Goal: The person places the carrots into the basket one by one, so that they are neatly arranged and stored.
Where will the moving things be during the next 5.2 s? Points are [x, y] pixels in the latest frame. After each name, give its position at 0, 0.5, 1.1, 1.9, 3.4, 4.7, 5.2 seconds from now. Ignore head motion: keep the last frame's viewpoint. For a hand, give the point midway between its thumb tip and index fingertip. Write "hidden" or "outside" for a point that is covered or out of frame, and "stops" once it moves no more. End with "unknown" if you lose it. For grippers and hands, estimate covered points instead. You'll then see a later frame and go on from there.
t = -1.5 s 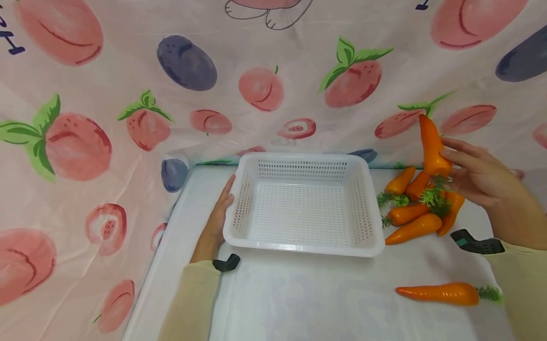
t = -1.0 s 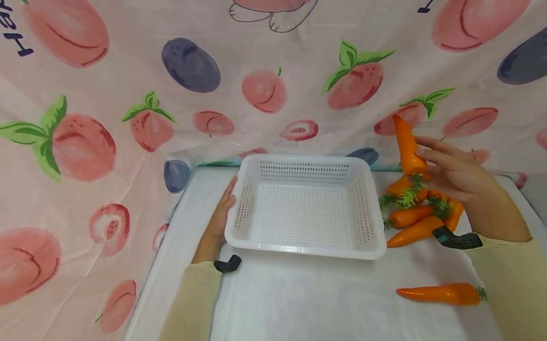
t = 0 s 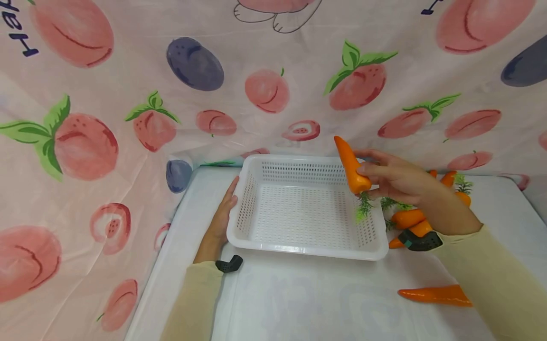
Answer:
small orange toy carrot: [352, 169] [341, 174] [341, 176] [341, 179] [291, 205] stops
right hand: [356, 160] [343, 166] [343, 168] [344, 171] [358, 182] [436, 272] [450, 280]

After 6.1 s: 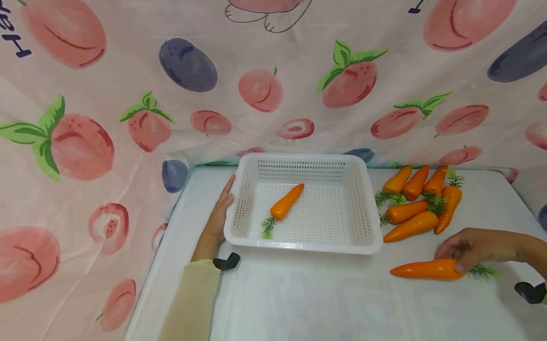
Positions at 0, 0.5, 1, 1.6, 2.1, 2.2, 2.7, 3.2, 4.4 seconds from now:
long slender orange toy carrot: [432, 270] [433, 257] [437, 247] [439, 226] [424, 203] [417, 199] [389, 178] [367, 166] [326, 164]
right hand: [445, 261] [445, 249] [449, 238] [456, 217] [439, 197] [433, 195] [406, 176] [383, 166] [341, 164]

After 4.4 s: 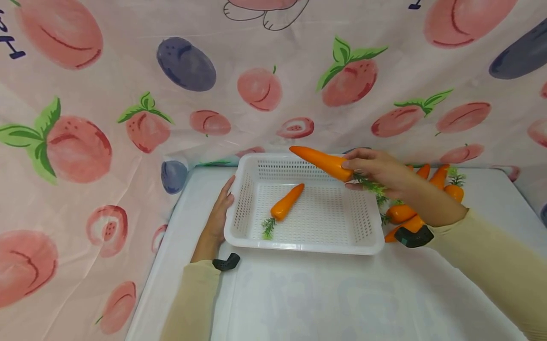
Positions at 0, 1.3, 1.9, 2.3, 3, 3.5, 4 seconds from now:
long slender orange toy carrot: [326, 163] [308, 172] [308, 171] [308, 171] [299, 223] stops
right hand: [342, 163] [325, 173] [324, 172] [325, 172] [328, 172] [337, 171] [360, 162]

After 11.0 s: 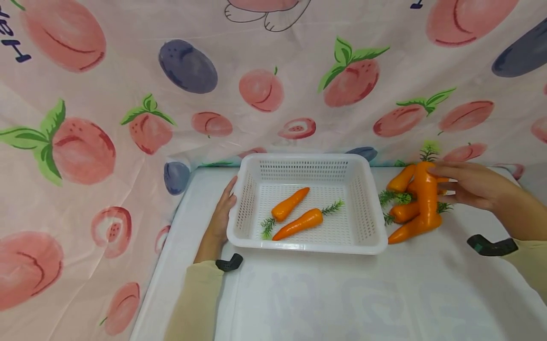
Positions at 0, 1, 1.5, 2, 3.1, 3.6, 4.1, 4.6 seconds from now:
large orange toy carrot: [426, 190] [394, 185] [378, 184] [363, 184] [339, 186] [331, 189] stops
right hand: [426, 168] [392, 158] [376, 155] [360, 157] [335, 159] [328, 161] [327, 163] [326, 166]

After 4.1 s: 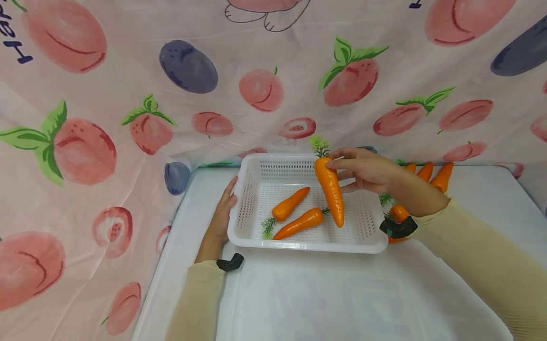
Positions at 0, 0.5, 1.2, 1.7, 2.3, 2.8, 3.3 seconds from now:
large orange toy carrot: [330, 189] [328, 190] [297, 230] stops
right hand: [327, 162] [326, 165] [324, 166] [331, 167] [352, 162] [384, 150] [415, 145]

